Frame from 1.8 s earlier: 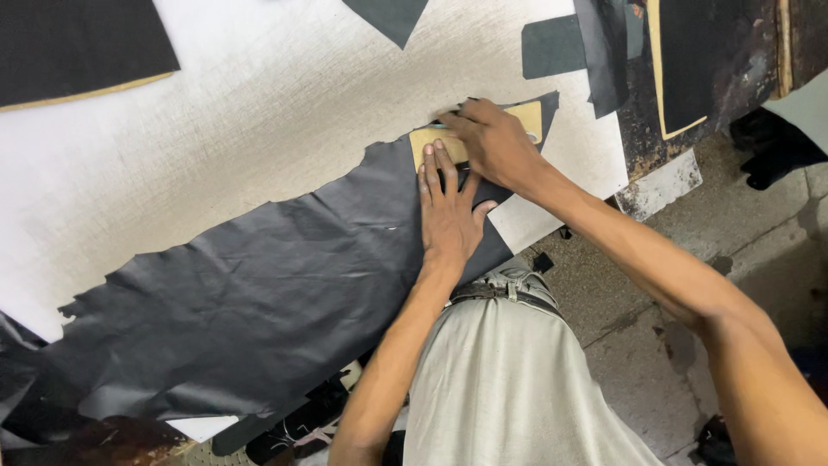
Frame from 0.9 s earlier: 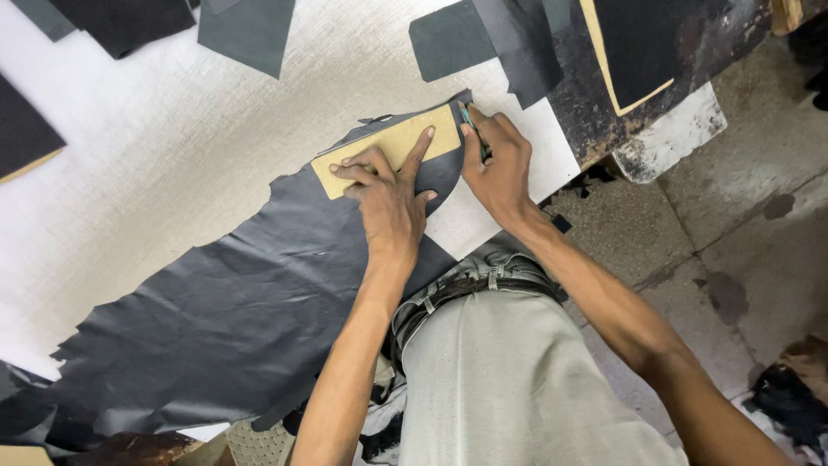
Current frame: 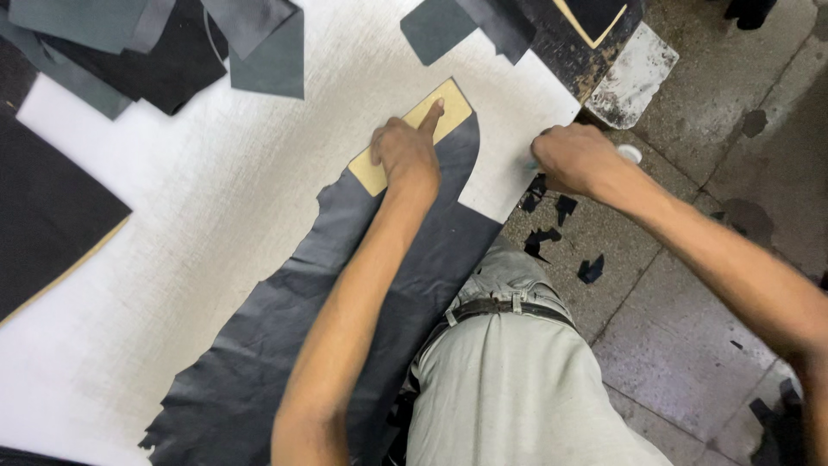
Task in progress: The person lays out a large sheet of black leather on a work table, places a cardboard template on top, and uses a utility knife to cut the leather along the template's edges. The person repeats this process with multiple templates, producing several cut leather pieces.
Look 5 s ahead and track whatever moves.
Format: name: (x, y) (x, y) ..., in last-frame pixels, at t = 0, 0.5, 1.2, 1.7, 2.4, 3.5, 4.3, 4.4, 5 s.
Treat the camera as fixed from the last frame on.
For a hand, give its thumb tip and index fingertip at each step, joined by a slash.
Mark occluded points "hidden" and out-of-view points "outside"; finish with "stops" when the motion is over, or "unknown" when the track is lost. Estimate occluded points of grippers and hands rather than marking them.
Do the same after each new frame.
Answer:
large black leather sheet: (291, 337) (291, 337) (291, 337) (291, 337) (291, 337) (358, 302) (344, 297) (345, 298) (358, 299)
teal utility knife: (530, 163) hidden hidden (546, 65) (501, 154) (479, 144) (540, 120) (538, 129) (531, 142)
narrow cardboard template: (414, 132) (414, 132) (414, 132) (430, 120) (480, 4) (481, 15) stops
narrow black leather cutout: hidden hidden hidden hidden (454, 61) hidden outside stops
left hand: (425, 164)/(436, 99) (367, 151)/(433, 100) (374, 147)/(434, 93) (385, 144)/(424, 98) (437, 32)/(424, 28) (325, 283)/(285, 274) (291, 415)/(269, 449) (298, 428)/(283, 464) (321, 450)/(340, 460)
right hand: (550, 167)/(547, 168) (372, 189)/(364, 175) (407, 225)/(386, 198) (501, 112)/(468, 112) (509, 156)/(502, 144) (458, 164)/(469, 153) (512, 148)/(528, 125) (513, 154)/(527, 140) (509, 160)/(521, 158)

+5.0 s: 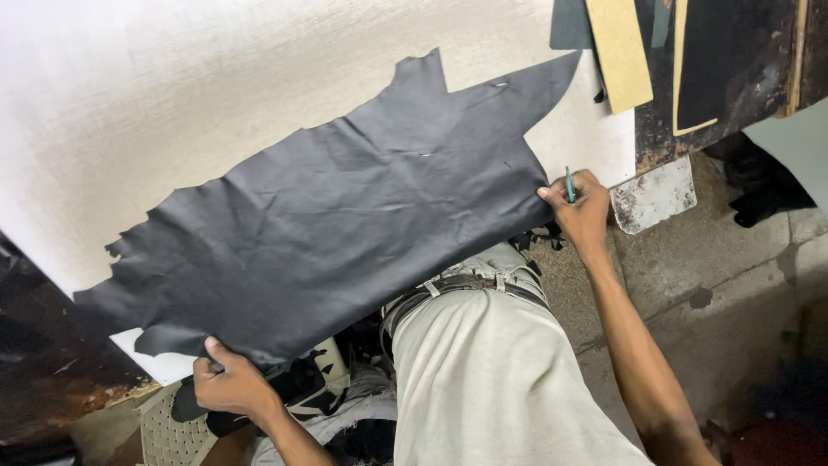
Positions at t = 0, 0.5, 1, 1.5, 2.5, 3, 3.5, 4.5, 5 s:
large black leather sheet: (343, 220) (324, 221) (350, 207) (297, 240) stops
teal utility knife: (569, 186) (689, 155) (712, 113) (707, 146) (535, 155) (528, 165) (521, 172) (499, 74) (443, 48)
wide cardboard template: (679, 67) (679, 67) (670, 53) (726, 51) (462, 128) (460, 126) (457, 128) (445, 127) (443, 122)
matte black leather rectangle: (708, 62) (708, 62) (699, 49) (707, 47) (725, 43) stops
left hand: (206, 341)/(218, 363) (444, 172)/(408, 141) (536, 183)/(523, 140) (406, 159)/(376, 122) (387, 158)/(387, 133) (384, 156)/(385, 144) (380, 156)/(383, 147) (488, 168)/(456, 125) (514, 170)/(484, 119)
right hand: (542, 190)/(552, 194) (665, 138)/(678, 138) (654, 120)/(719, 101) (734, 97)/(732, 93) (505, 153)/(520, 135) (503, 169)/(512, 143) (503, 169)/(507, 163) (458, 128)/(419, 106) (448, 124)/(402, 138)

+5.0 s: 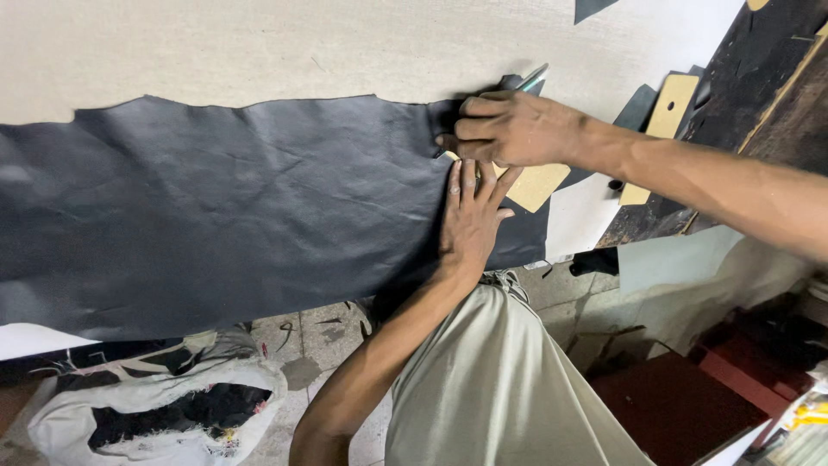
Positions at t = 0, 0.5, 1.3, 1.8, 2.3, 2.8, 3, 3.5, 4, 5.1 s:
large black leather sheet: (233, 207) (233, 207) (233, 207) (233, 207) (233, 207) (233, 207) (233, 207) (233, 207) (233, 207) (343, 219)
teal utility knife: (530, 79) (604, 38) hidden hidden hidden hidden hidden (565, 267) (537, 199) (467, 218)
left hand: (511, 211)/(516, 158) (512, 216)/(526, 160) (506, 206)/(489, 162) (495, 184)/(515, 139) (467, 129)/(465, 104) (457, 169)/(454, 149) (460, 170)/(456, 154) (465, 129)/(462, 125) (454, 157)/(528, 146) (396, 133)/(376, 123)
right hand: (490, 150)/(441, 142) (541, 97)/(506, 86) (500, 128)/(503, 96) (571, 200)/(572, 174) (475, 222)/(479, 205) (444, 214)/(447, 182) (451, 221)/(453, 187) (522, 244)/(521, 213) (531, 203)/(546, 187) (464, 226)/(476, 207)

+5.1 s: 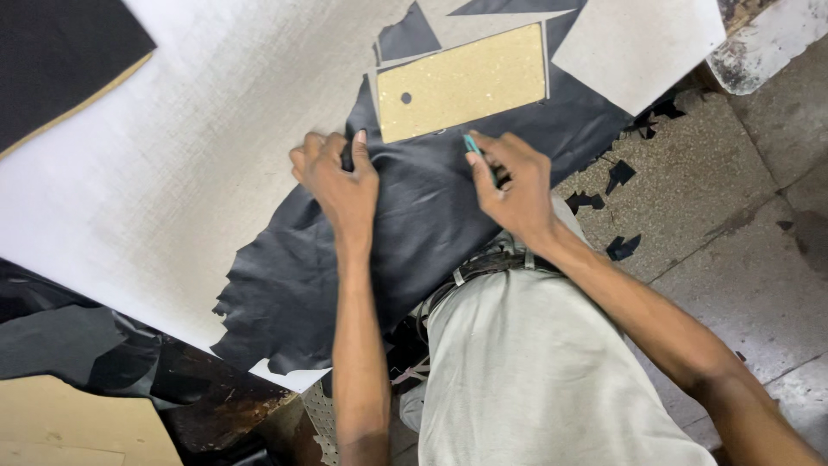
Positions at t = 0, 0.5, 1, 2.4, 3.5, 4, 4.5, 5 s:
large black leather sheet: (395, 220) (396, 222) (345, 245) (389, 216) stops
teal utility knife: (474, 148) (419, 129) (418, 128) (586, 25) outside (465, 183) outside outside
wide cardboard template: (461, 83) (472, 82) (502, 70) (497, 63) (428, 32) (428, 32) (428, 32) (423, 17)
wide black leather cutout: hidden hidden (411, 90) (389, 76) (442, 155) (449, 112) outside outside
matte black leather rectangle: hidden hidden hidden hidden hidden (459, 142) outside outside
left hand: (367, 139)/(353, 144) (375, 136)/(370, 148) (377, 133)/(373, 147) (417, 86)/(375, 69) (390, 185)/(372, 175) (406, 173)/(396, 162) outside (385, 27)/(303, 3)
right hand: (476, 156)/(474, 132) (416, 146)/(413, 121) (414, 143)/(415, 115) (590, 31)/(584, 17) outside (486, 173)/(441, 166) outside outside

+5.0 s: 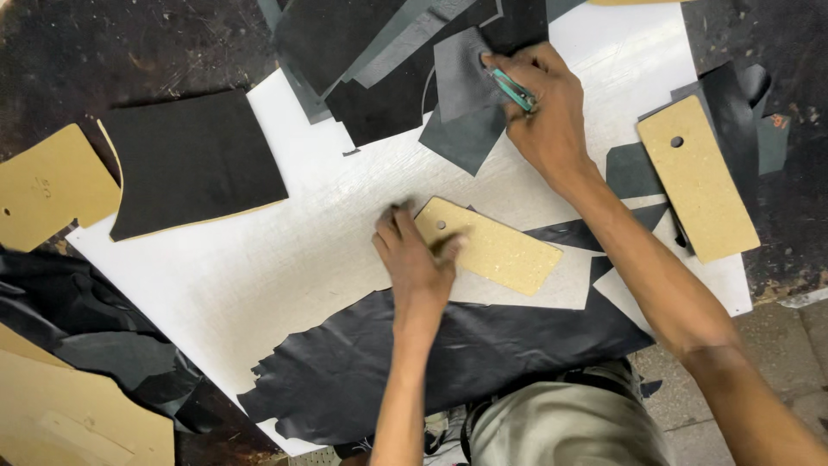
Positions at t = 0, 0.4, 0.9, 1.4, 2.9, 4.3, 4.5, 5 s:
teal utility knife: (512, 89) (669, 221) (650, 306) (580, 265) (687, 168) (594, 142) (493, 138) (537, 129)
narrow cardboard template: (697, 179) (697, 179) (697, 179) (697, 179) (574, 156) (527, 130) (539, 131) (539, 131)
wide cardboard template: (489, 246) (472, 256) (141, 441) hidden hidden hidden hidden hidden
grey-green leather piece: (466, 104) (583, 248) (605, 297) (559, 264) (458, 154) stops
small black leather scrap: (471, 217) (471, 217) (471, 217) (471, 217) (538, 262) hidden hidden hidden
left hand: (459, 228)/(403, 196) (433, 241)/(427, 235) (187, 465)/(180, 453) (306, 344)/(308, 341) (525, 276)/(518, 261) (466, 206)/(450, 185) (524, 202)/(487, 166) (539, 206)/(499, 169)
right hand: (508, 100)/(492, 55) (638, 196)/(639, 229) (652, 244)/(652, 260) (580, 272)/(563, 253) (644, 154)/(649, 146) (569, 157)/(574, 126) (524, 155)/(497, 126) (481, 171)/(449, 143)

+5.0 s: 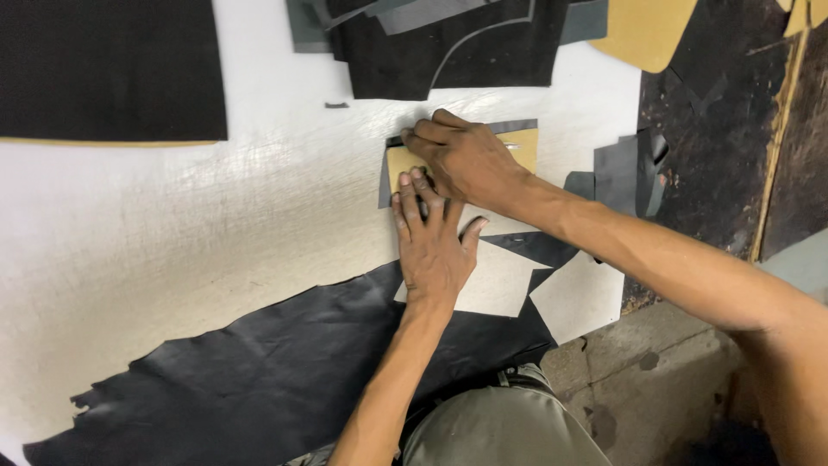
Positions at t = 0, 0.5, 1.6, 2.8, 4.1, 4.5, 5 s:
large black leather sheet: (285, 375) (285, 375) (285, 375) (285, 375) (336, 340) (337, 350) (216, 356)
teal utility knife: (507, 146) (512, 215) (423, 281) (524, 256) (540, 299) (570, 283) (476, 269)
left hand: (486, 219)/(456, 176) (438, 178)/(468, 156) (439, 173)/(476, 139) (418, 198)/(412, 197) (209, 322)/(189, 334) (174, 347)/(166, 354) outside
right hand: (441, 174)/(418, 137) (508, 216)/(503, 196) (428, 289)/(425, 268) (528, 272)/(526, 251) (520, 308)/(527, 299) (556, 287)/(552, 278) (444, 277)/(439, 262)

